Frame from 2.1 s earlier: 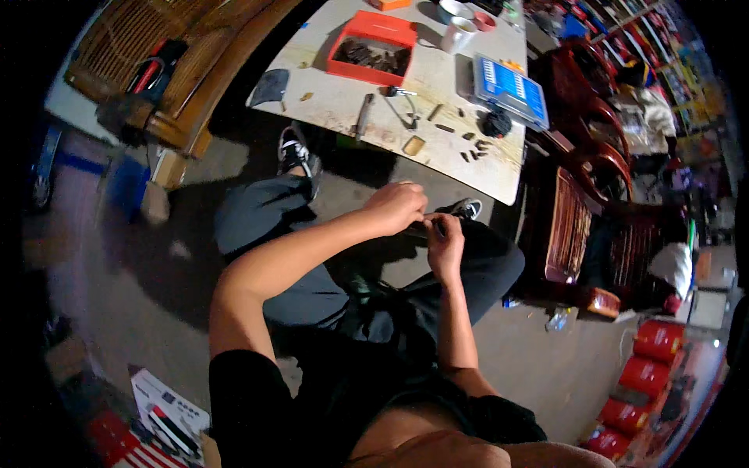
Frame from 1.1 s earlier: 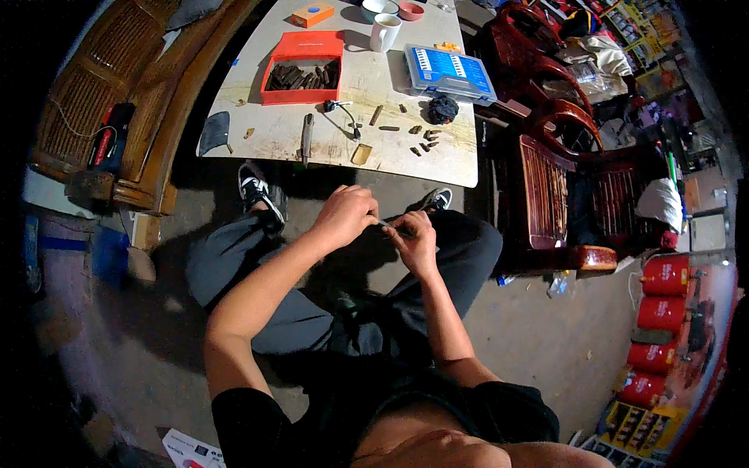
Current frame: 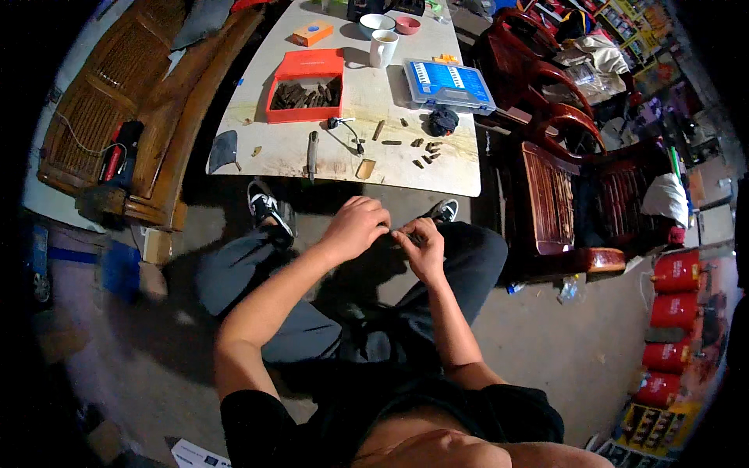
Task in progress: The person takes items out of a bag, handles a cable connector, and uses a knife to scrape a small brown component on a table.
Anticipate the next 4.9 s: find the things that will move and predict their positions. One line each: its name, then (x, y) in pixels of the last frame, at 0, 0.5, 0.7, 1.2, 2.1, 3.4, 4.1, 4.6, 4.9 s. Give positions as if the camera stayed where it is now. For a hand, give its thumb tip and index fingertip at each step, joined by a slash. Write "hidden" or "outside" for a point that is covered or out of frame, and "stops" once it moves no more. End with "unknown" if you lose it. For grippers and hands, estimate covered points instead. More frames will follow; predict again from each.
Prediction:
clear zip bag with yellow label and dark contents: (390, 239) (400, 239) (405, 234) (444, 180) (468, 104) (488, 119) (512, 104) (482, 86) (488, 51)
bunch of small orange and yellow boxes: (445, 58) (445, 58) (445, 58) (445, 58) hidden (439, 63) (473, 42) stops
left hand: (385, 230)/(380, 223) (387, 227)/(381, 219) (388, 224)/(382, 218) (380, 177)/(377, 172) (442, 68)/(449, 68) (442, 77)/(430, 64) (476, 97)/(497, 94) (445, 88)/(459, 80) (431, 112)/(450, 92)
right hand: (396, 234)/(404, 234) (403, 232)/(402, 226) (399, 227)/(400, 222) (430, 178)/(430, 176) (481, 131)/(467, 131) (505, 145)/(494, 134) (508, 133)/(504, 121) (493, 128)/(481, 122) (494, 133)/(483, 128)

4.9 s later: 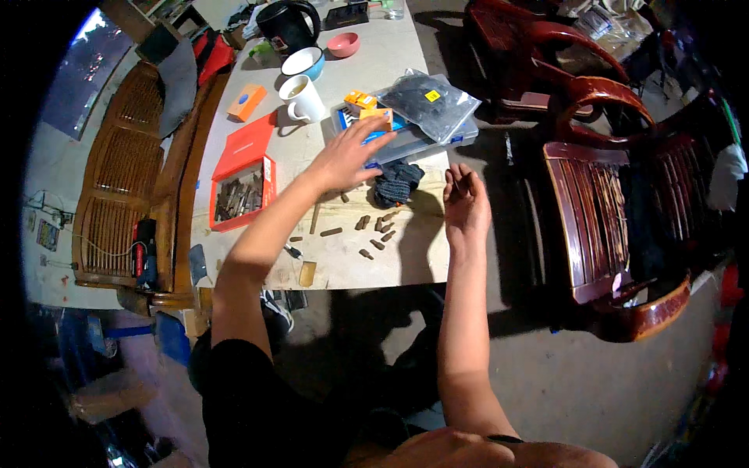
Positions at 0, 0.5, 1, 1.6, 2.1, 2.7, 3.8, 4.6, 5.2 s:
clear plastic organizer case with blue label: (404, 129) (405, 119) (402, 75) (393, 64) stops
dark knit work glove with orange cuff: (397, 185) (397, 185) (397, 185) (397, 185) (400, 182) (390, 94) (388, 112) (314, 256) (316, 275)
dark knit work glove with orange cuff: (404, 179) (404, 179) (404, 179) (404, 179) (407, 175) (395, 92) (391, 105) (349, 225) (337, 246)
left hand: (377, 171)/(392, 133) (372, 158)/(361, 130) (382, 106)/(369, 86) (360, 83)/(350, 65) (394, 203)/(399, 176) (385, 109)/(387, 92) (387, 103)/(382, 102) (293, 243)/(306, 245) (299, 246)/(317, 246)
right hand: (476, 173)/(460, 167) (473, 174)/(461, 170) (470, 176)/(458, 173) (454, 177)/(443, 177) (460, 179)/(448, 176) (464, 178)/(450, 175) (444, 163)/(420, 163) (357, 222)/(338, 212) (345, 232)/(336, 223)

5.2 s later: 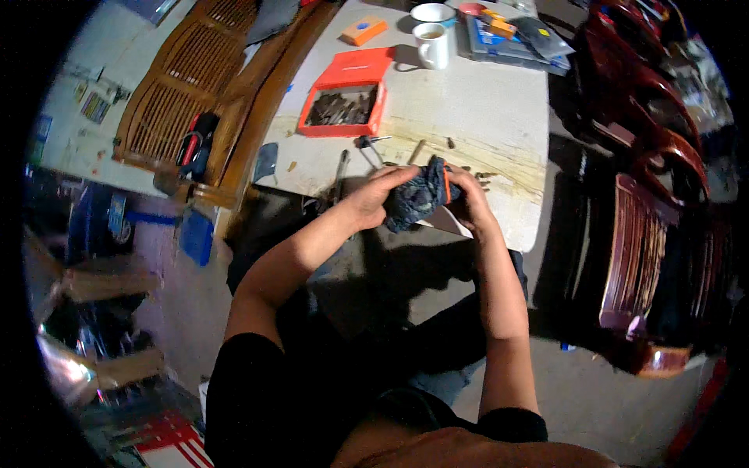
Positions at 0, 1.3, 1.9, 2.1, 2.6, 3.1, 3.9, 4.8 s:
dark knit work glove with orange cuff: (414, 199) (383, 181) (334, 245) (328, 229) (321, 270) (300, 224) (323, 228) (351, 236)
dark knit work glove with orange cuff: (434, 183) (491, 136) (491, 136) (491, 136) (491, 136) (490, 137) (346, 210) (354, 241)
left hand: (410, 166)/(425, 173) (372, 176)/(389, 152) (327, 216)/(341, 211) (314, 194)/(330, 181) (335, 233)/(341, 227) (308, 198)/(302, 178) (341, 195)/(352, 198) (369, 210)/(378, 199)
right hand: (451, 172)/(440, 163) (436, 170)/(432, 169) (398, 231)/(399, 226) (428, 237)/(425, 236) (335, 263)/(353, 243) (472, 153)/(486, 143) (352, 221)/(358, 196) (421, 226)/(403, 204)

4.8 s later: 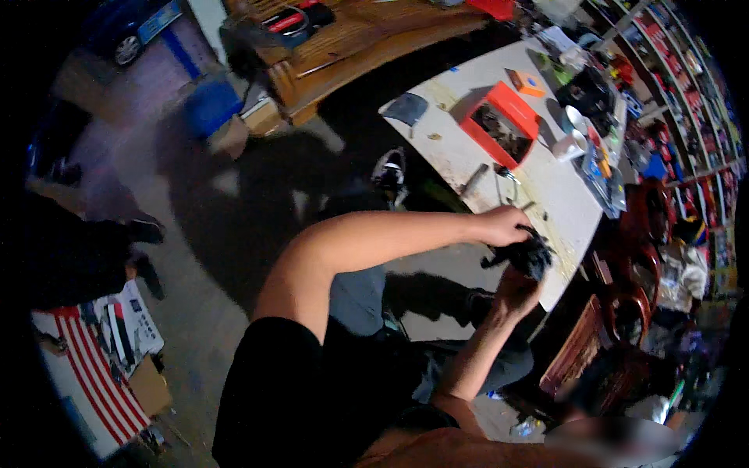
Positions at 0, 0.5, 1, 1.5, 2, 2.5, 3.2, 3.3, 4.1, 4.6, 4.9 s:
dark knit work glove with orange cuff: (515, 250) (511, 249) (514, 230) (496, 221) (508, 246) (520, 244) (567, 177) stops
dark knit work glove with orange cuff: (532, 260) (535, 245) (537, 253) (530, 261) (502, 261) (539, 251) (575, 217) stops
gray metal utility knife: (474, 179) (474, 179) (474, 179) (474, 179) (474, 179) (474, 179) (474, 179) (469, 189) (492, 194) stops
small gray scrap of sandpaper: hidden hidden hidden hidden hidden hidden hidden hidden (466, 196) (464, 195) (473, 230)
left hand: (526, 239)/(526, 234) (542, 211)/(531, 229) (533, 218)/(516, 228) (518, 199)/(518, 203) (522, 251)/(520, 235) (530, 348)/(527, 333) (545, 296)/(546, 281) (534, 305)/(535, 291) (484, 304)/(484, 300) (479, 293)/(481, 289) (446, 280)/(445, 278)
right hand: (546, 270)/(540, 249) (553, 274)/(550, 247) (544, 277)/(551, 263) (547, 279)/(555, 269) (495, 249)/(524, 241) (560, 253)/(562, 245) (502, 203)/(520, 190) (474, 194)/(482, 177) (475, 210)/(482, 203) (465, 202)/(476, 203) (472, 233)/(476, 237)

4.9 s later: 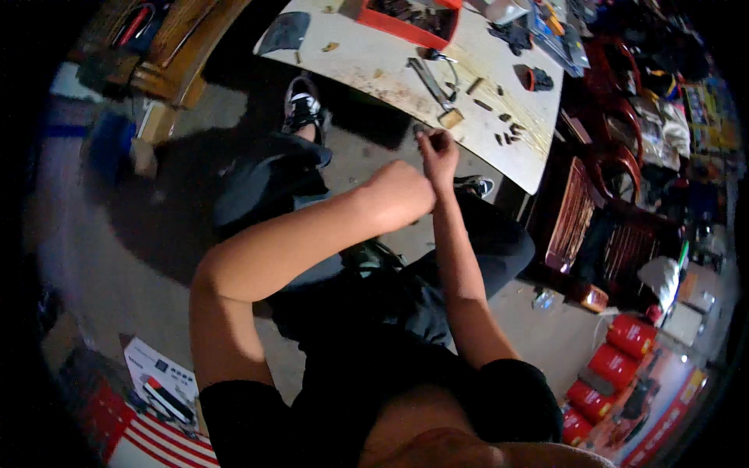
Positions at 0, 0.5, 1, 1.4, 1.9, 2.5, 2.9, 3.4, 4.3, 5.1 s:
small gray scrap of sandpaper: (419, 131) (430, 181) (408, 187) (405, 184) (405, 183) hidden hidden hidden hidden hidden
left hand: (407, 208)/(405, 205) (373, 121)/(374, 87) (346, 56)/(327, 37) (329, 26)/(316, 11) (339, 48)/(336, 40) (432, 124)/(426, 111) (438, 122)/(432, 113) (422, 159)/(405, 152) (412, 153)/(405, 152) (405, 165)/(409, 160)
right hand: (419, 134)/(426, 136) (428, 184)/(434, 185) (410, 190)/(413, 189) (410, 189)/(414, 187) (408, 190)/(414, 187) (398, 199)/(405, 193) (402, 199)/(409, 191) (403, 201)/(410, 190) (395, 185)/(396, 180) (395, 460)/(361, 454)

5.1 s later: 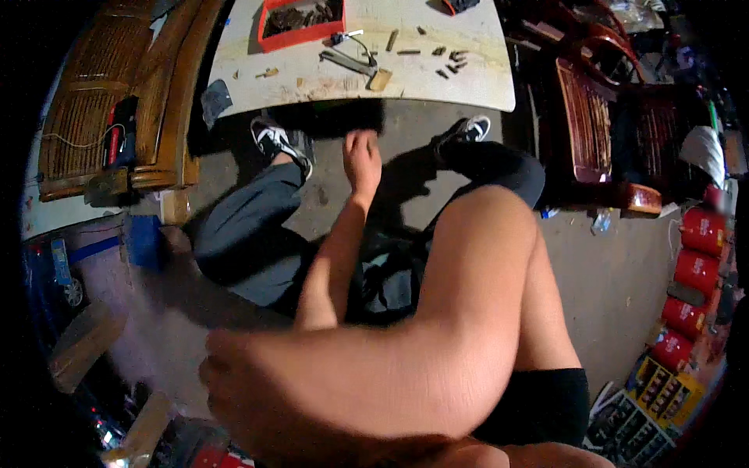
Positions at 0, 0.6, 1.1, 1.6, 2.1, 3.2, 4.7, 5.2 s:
short black cable with connector ends: (357, 44) (357, 44) (357, 44) (357, 44) (342, 55) (386, 52) (391, 54) (392, 61)
tan rectangular piece of sandpaper: (379, 80) (381, 79) (404, 130) (378, 133) (390, 133) hidden hidden hidden
small brown stick-shaped piece: hidden hidden (395, 126) (388, 80) (383, 48) stops
left hand: (374, 143)/(374, 137) (387, 88)/(382, 85) (395, 133)/(393, 131) (352, 66)/(372, 45) (335, 65)/(346, 53) (379, 24)/(386, 23) (387, 27)/(401, 29) (388, 39)/(396, 40)
right hand: (314, 421)/(275, 407) (395, 352)/(340, 340) (411, 131)/(410, 127) (380, 138)/(383, 127) (390, 140)/(392, 133) (412, 87)/(405, 94) (410, 100)/(404, 92) (409, 96)/(403, 90)

